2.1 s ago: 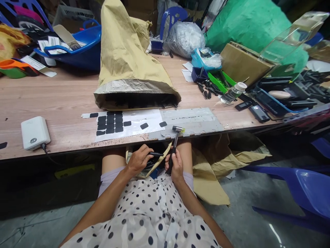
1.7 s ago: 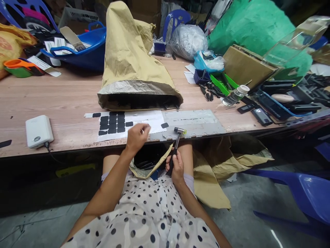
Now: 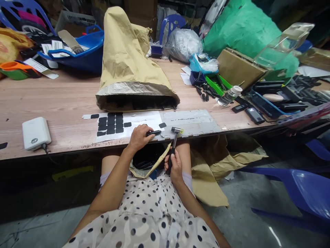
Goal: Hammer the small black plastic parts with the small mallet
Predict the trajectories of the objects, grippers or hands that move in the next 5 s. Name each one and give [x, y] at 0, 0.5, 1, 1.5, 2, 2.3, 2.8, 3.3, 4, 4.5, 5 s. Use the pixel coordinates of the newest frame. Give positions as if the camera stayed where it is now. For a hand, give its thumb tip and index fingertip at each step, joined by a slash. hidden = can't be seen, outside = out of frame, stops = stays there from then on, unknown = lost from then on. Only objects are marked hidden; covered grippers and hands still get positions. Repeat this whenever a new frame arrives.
small mallet with yellow tip: [174, 145] [167, 147] [165, 148] [172, 143] [175, 143] [174, 142] [174, 142] [174, 143] [174, 142] [166, 145] [166, 147]
slim black plastic part: [154, 133] [155, 133] [155, 133] [155, 133] [155, 134] [155, 152] hidden hidden hidden hidden hidden
left hand: [152, 135]/[153, 133] [153, 136]/[154, 133] [153, 136]/[155, 133] [153, 136]/[154, 133] [155, 134]/[154, 135] [156, 151]/[155, 151] [154, 143]/[152, 145] unknown
right hand: [171, 153]/[169, 147] [166, 158]/[167, 148] [165, 159]/[164, 150] [170, 154]/[170, 146] [173, 148]/[169, 150] [172, 148]/[168, 151] [172, 148]/[168, 151] [171, 148]/[167, 151] [171, 148]/[167, 150] [166, 157]/[167, 147] [165, 158]/[165, 148]

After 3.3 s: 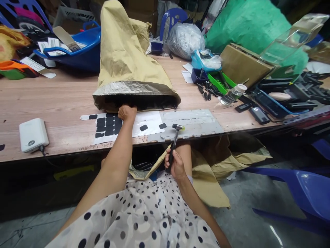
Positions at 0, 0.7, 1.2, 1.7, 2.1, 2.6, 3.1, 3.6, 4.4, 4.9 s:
small mallet with yellow tip: [174, 143] [174, 143] [166, 146] [166, 148] [171, 145] [178, 143] [177, 143] [179, 142] stops
right hand: [172, 149]/[168, 152] [171, 149]/[167, 150] [166, 157]/[167, 148] [166, 159]/[165, 149] [169, 156]/[170, 147] [177, 146]/[171, 147] [176, 146]/[171, 148] unknown

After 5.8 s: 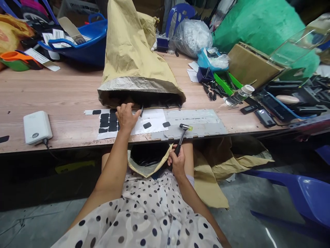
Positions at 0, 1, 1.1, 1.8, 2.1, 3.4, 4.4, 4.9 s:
small mallet with yellow tip: [180, 143] [167, 146] [167, 146] [170, 146] [179, 145] [177, 145] [171, 145] [164, 149]
slim black plastic part: [142, 111] [156, 132] [156, 132] [157, 132] [158, 132] hidden hidden hidden
left hand: [139, 112]/[135, 108] [156, 134]/[158, 131] [156, 134]/[158, 131] [157, 135]/[158, 132] [158, 134]/[158, 132] [128, 100]/[123, 100] [155, 135]/[156, 133] [155, 135]/[156, 133]
right hand: [169, 150]/[174, 147] [167, 157]/[166, 147] [167, 157]/[166, 147] [169, 156]/[167, 148] [174, 150]/[172, 148] [171, 150]/[171, 149] [169, 154]/[165, 149] [164, 158]/[162, 150]

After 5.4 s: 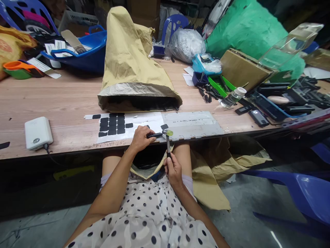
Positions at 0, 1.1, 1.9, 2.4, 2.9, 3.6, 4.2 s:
small mallet with yellow tip: [169, 148] [175, 147] [175, 147] [173, 147] [163, 149] [169, 147] [175, 146]
left hand: [154, 138]/[154, 136] [142, 129]/[141, 128] [132, 105]/[130, 107] [154, 136]/[154, 134] [154, 136]/[153, 135] stops
right hand: [168, 157]/[165, 151] [173, 151]/[169, 149] [172, 151]/[168, 150] [171, 153]/[166, 149] [163, 158]/[161, 150] [169, 154]/[165, 149] [173, 149]/[169, 147]

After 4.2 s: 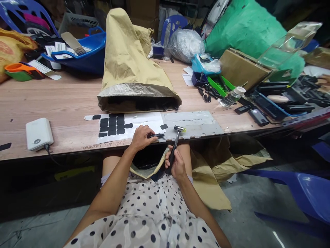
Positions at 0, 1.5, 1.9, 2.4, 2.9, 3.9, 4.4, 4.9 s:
small mallet with yellow tip: [175, 145] [175, 145] [175, 145] [172, 147] [162, 149] [175, 146] stops
slim black plastic part: hidden hidden [154, 129] [155, 133] [152, 133] [157, 133] [156, 146] hidden
left hand: [156, 137]/[154, 137] [139, 108]/[135, 108] [153, 132]/[153, 128] [153, 136]/[153, 134] [153, 136]/[155, 134] [155, 136]/[156, 134] [154, 148]/[154, 146] [149, 132]/[150, 131]
right hand: [173, 149]/[169, 147] [172, 149]/[168, 147] [173, 149]/[168, 147] [170, 153]/[165, 150] [163, 157]/[161, 150] [173, 150]/[169, 148] stops

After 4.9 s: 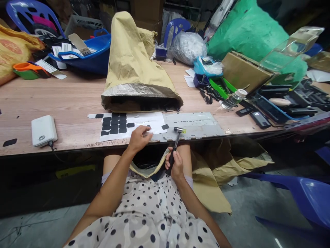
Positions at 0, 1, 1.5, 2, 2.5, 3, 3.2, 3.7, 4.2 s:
small mallet with yellow tip: [175, 146] [175, 146] [174, 147] [165, 150] [167, 150] [173, 148] stops
slim black plastic part: hidden [154, 124] [158, 133] [156, 133] [156, 133] [159, 134] [159, 133] [159, 141] hidden
left hand: [150, 132]/[152, 131] [154, 127]/[152, 126] [155, 136]/[156, 133] [155, 136]/[157, 134] [155, 136]/[158, 134] [155, 137]/[157, 134] [157, 136]/[157, 133] [156, 143]/[156, 141] [152, 139]/[150, 139]
right hand: [173, 150]/[169, 149] [173, 150]/[168, 149] [171, 154]/[167, 149] [165, 160]/[163, 150] [166, 159]/[165, 149] unknown

